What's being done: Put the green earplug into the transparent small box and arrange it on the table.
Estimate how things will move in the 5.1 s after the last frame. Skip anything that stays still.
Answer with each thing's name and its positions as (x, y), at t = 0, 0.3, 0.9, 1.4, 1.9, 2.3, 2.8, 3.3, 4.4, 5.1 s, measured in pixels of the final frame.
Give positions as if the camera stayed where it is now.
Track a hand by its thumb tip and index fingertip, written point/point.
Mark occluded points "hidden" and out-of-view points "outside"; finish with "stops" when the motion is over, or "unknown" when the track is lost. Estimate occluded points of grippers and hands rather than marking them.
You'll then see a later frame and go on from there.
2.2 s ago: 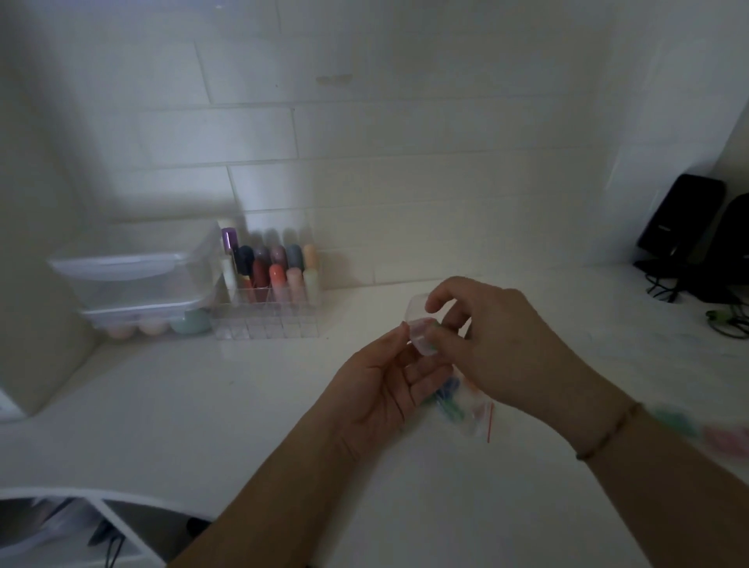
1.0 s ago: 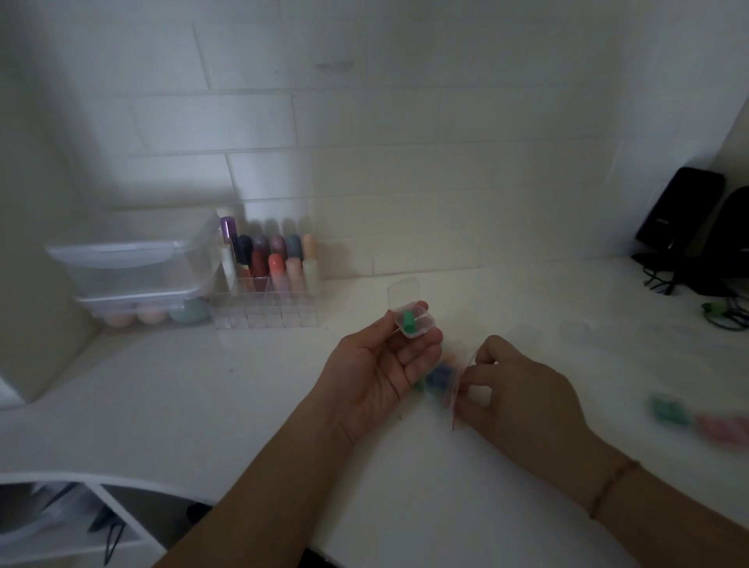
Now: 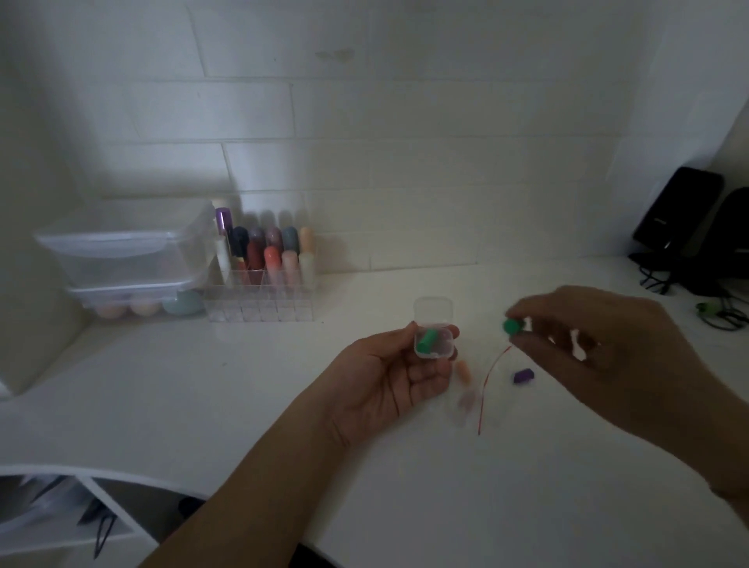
small transparent hinged box: (433, 340) (438, 350) (448, 354) (450, 355) (566, 377) (623, 399) hidden hidden hidden hidden
small transparent hinged box: (524, 335) (524, 335) (524, 335) (524, 335) (524, 335) (524, 335) (524, 335) (524, 328) (439, 326) (461, 342)
green foam earplug: (427, 341) (428, 352) (440, 353) (445, 353) (559, 374) (616, 398) hidden hidden hidden hidden
green foam earplug: (513, 326) (445, 356) (454, 358) (454, 356) (572, 382) (627, 404) hidden hidden hidden hidden
left hand: (418, 329)/(457, 336) (429, 333)/(463, 347) (438, 331)/(474, 346) (456, 374)/(471, 351) (496, 394)/(495, 338) (434, 321)/(443, 334) (377, 335)/(405, 338) (366, 307)/(382, 324) (432, 310)/(474, 329) (454, 332)/(491, 358)
right hand: (512, 338)/(508, 330) (470, 353)/(437, 342) (473, 318)/(460, 289) (466, 373)/(456, 356) (567, 397)/(573, 366) (632, 417)/(633, 399) (594, 377)/(598, 353) (503, 335)/(514, 313) (461, 333)/(453, 315) (477, 309)/(475, 313)

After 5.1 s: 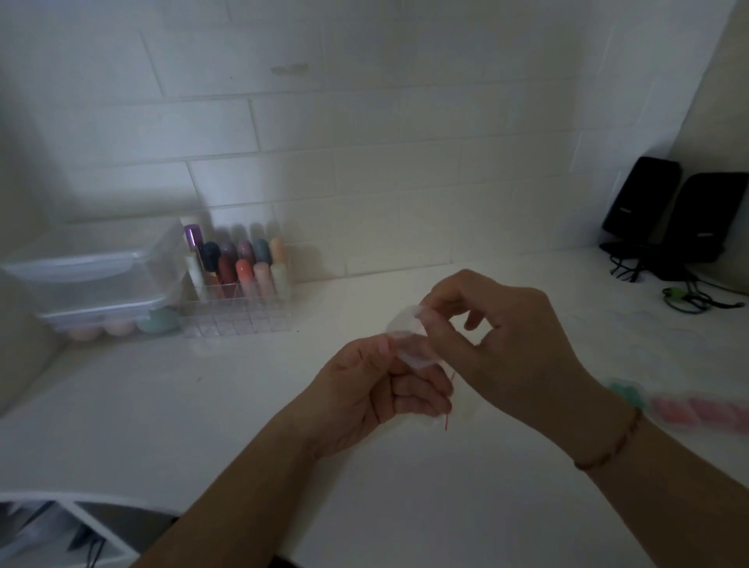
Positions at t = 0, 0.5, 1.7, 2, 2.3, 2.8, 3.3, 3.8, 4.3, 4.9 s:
small transparent hinged box: (413, 343) (364, 314) (357, 314) (366, 319) (375, 324) (389, 336) (389, 336) (385, 325) (394, 366) (386, 351)
clear zip bag of colorful earplugs: (442, 404) (442, 404) (411, 374) (415, 369) (417, 369) (422, 375) (427, 372) (440, 373) (448, 406) (448, 406)
green foam earplug: hidden hidden hidden hidden hidden hidden (435, 370) (453, 378) (400, 352) (391, 354)
left hand: (405, 333)/(448, 357) (360, 303)/(395, 307) (349, 307)/(377, 316) (355, 312)/(384, 324) (366, 316)/(392, 326) (377, 327)/(405, 336) (375, 328)/(404, 336) (383, 334)/(399, 320) (395, 357)/(433, 351) (379, 333)/(429, 336)
right hand: (424, 310)/(426, 314) (444, 307)/(459, 290) (416, 371)/(424, 370) (423, 353)/(430, 352) (422, 365)/(431, 360) (420, 361)/(427, 357) (438, 355)/(439, 360) (467, 370)/(457, 373) (381, 376)/(388, 355) (420, 332)/(414, 297)

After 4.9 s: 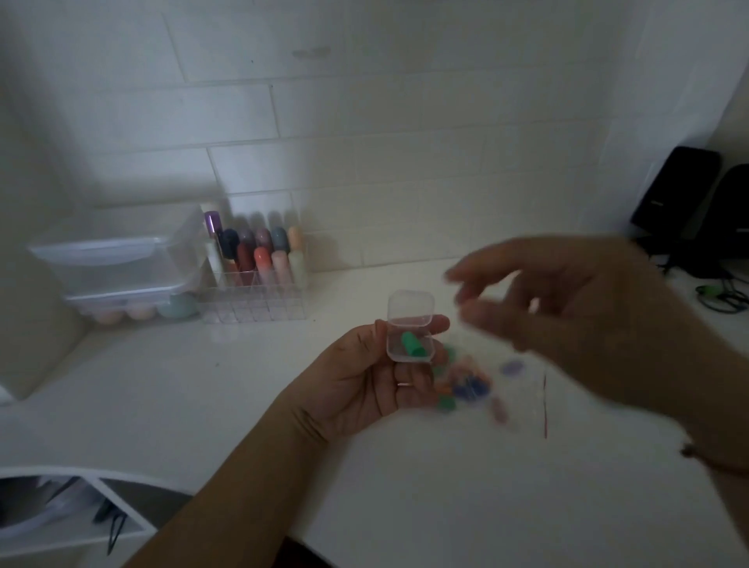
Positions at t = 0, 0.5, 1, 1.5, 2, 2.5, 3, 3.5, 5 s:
small transparent hinged box: (410, 341) (377, 305) (386, 318) (387, 317) (389, 318) (387, 318) (386, 314) (415, 333) (432, 350)
clear zip bag of colorful earplugs: (488, 388) (469, 380) (445, 378) (442, 383) (445, 383) (444, 386) (460, 386) stops
green foam earplug: (412, 344) (374, 309) (394, 320) (394, 321) (397, 322) (395, 320) (394, 315) (414, 335) (426, 350)
green foam earplug: hidden hidden hidden hidden hidden hidden (520, 379) (458, 336) (438, 352)
left hand: (401, 323)/(452, 328) (368, 296)/(414, 292) (378, 310)/(418, 312) (381, 310)/(419, 312) (384, 308)/(422, 312) (384, 309)/(423, 311) (379, 304)/(420, 304) (410, 319)/(449, 314) (435, 346)/(446, 312)
right hand: (451, 321)/(443, 286) (514, 401)/(497, 395) (440, 392)/(439, 378) (430, 399)/(445, 386) (442, 404)/(452, 404) (438, 396)/(442, 385) (532, 368)/(537, 374) (464, 315)/(453, 331) (472, 298)/(461, 310)

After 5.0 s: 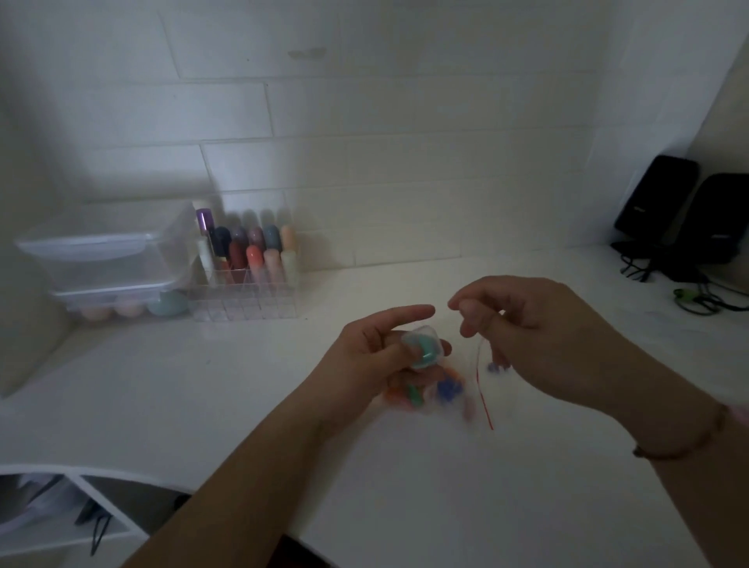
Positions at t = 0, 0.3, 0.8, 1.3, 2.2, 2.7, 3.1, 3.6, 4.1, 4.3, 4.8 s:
small transparent hinged box: (421, 349) (461, 374) (617, 459) (627, 426) (633, 428) stops
small transparent hinged box: (551, 318) (551, 318) (551, 318) (551, 318) (551, 318) (551, 318) (556, 320) (627, 347) (624, 375) stops
clear zip bag of colorful earplugs: (448, 385) (448, 385) (448, 385) (448, 385) (440, 369) (446, 368) (426, 382) (420, 371) stops
green foam earplug: (415, 349) (456, 371) (618, 458) (626, 424) stops
green foam earplug: (427, 350) (470, 377) (630, 466) (639, 431) stops
left hand: (425, 344)/(435, 311) (472, 384)/(455, 283) (642, 481)/(633, 404) (433, 434)/(409, 306) (390, 311)/(401, 319) (384, 320)/(410, 314) (382, 317)/(397, 305) (626, 338)/(661, 368) (621, 364)/(624, 363) (626, 367)/(603, 366) (636, 375)/(610, 370)
right hand: (461, 297)/(450, 308) (478, 443)/(466, 359) (659, 498)/(654, 468) (628, 434)/(624, 412) (520, 360)/(526, 349) (550, 332)/(544, 299) (537, 328)/(533, 299) (645, 350)/(624, 328) (657, 388)/(647, 359) (660, 390)/(644, 371) (656, 387)/(635, 371)

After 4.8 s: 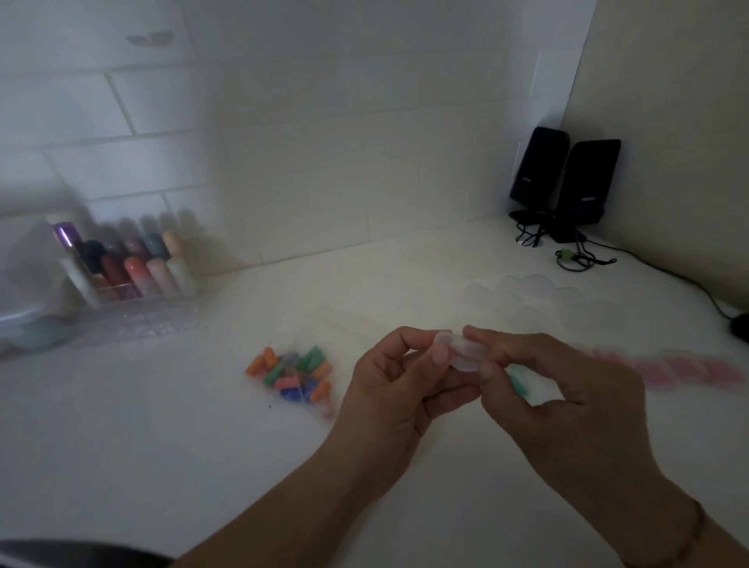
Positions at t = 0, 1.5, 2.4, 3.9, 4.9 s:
small transparent hinged box: (462, 351) (224, 341) (226, 346) (284, 409) (218, 371)
clear zip bag of colorful earplugs: (303, 370) (300, 371) (294, 368) (208, 397) (208, 397)
green foam earplug: hidden hidden hidden (304, 416) (235, 370)
left hand: (460, 350)/(459, 344) (252, 316)/(261, 323) (250, 313)/(266, 326) (292, 349)/(353, 375) (200, 324)/(266, 339)
right hand: (486, 356)/(471, 343) (319, 373)/(318, 333) (322, 374)/(327, 337) (302, 444)/(314, 423) (384, 386)/(377, 368)

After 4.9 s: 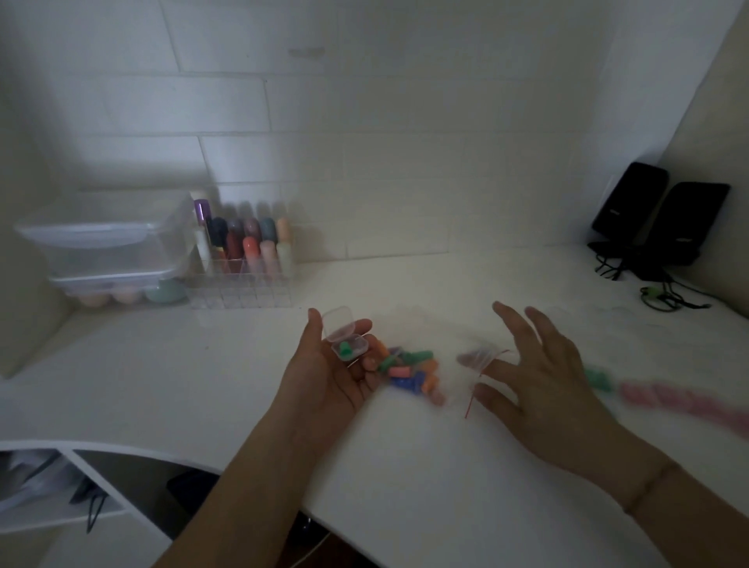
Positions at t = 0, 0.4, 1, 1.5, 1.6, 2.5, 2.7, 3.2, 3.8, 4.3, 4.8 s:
small transparent hinged box: (349, 345) (350, 348) (349, 349) (488, 388) (501, 394) (565, 413) (569, 418) (572, 416) (626, 407) (687, 434) (687, 428)
clear zip bag of colorful earplugs: (429, 367) (409, 360) (425, 364) stops
green foam earplug: (344, 349) (346, 352) (345, 353) (482, 393) (493, 399) (556, 418) (561, 422) (562, 418) (617, 407) (679, 432) (680, 427)
green foam earplug: (420, 356) (420, 356) (507, 394) (583, 398) (597, 398) (608, 396) (594, 403) (563, 418) (617, 406) (683, 434) (687, 428)
left hand: (320, 303)/(373, 326) (321, 308)/(373, 331) (321, 310)/(377, 332) (436, 332)/(510, 361) (447, 335)/(520, 364) (495, 349)/(577, 386) (503, 351)/(581, 383) (523, 362)/(578, 390) (591, 432)/(593, 375) (573, 441)/(629, 415) (563, 467)/(640, 453)
right hand: (477, 388)/(464, 370) (430, 360)/(424, 350) (510, 413)/(507, 396) (597, 434)/(583, 402) (610, 422)/(585, 395) (576, 400)/(594, 395) (548, 416)/(569, 407) (622, 363)/(602, 389) (599, 392)/(609, 371) (647, 422)/(652, 413) (651, 408)/(649, 390)

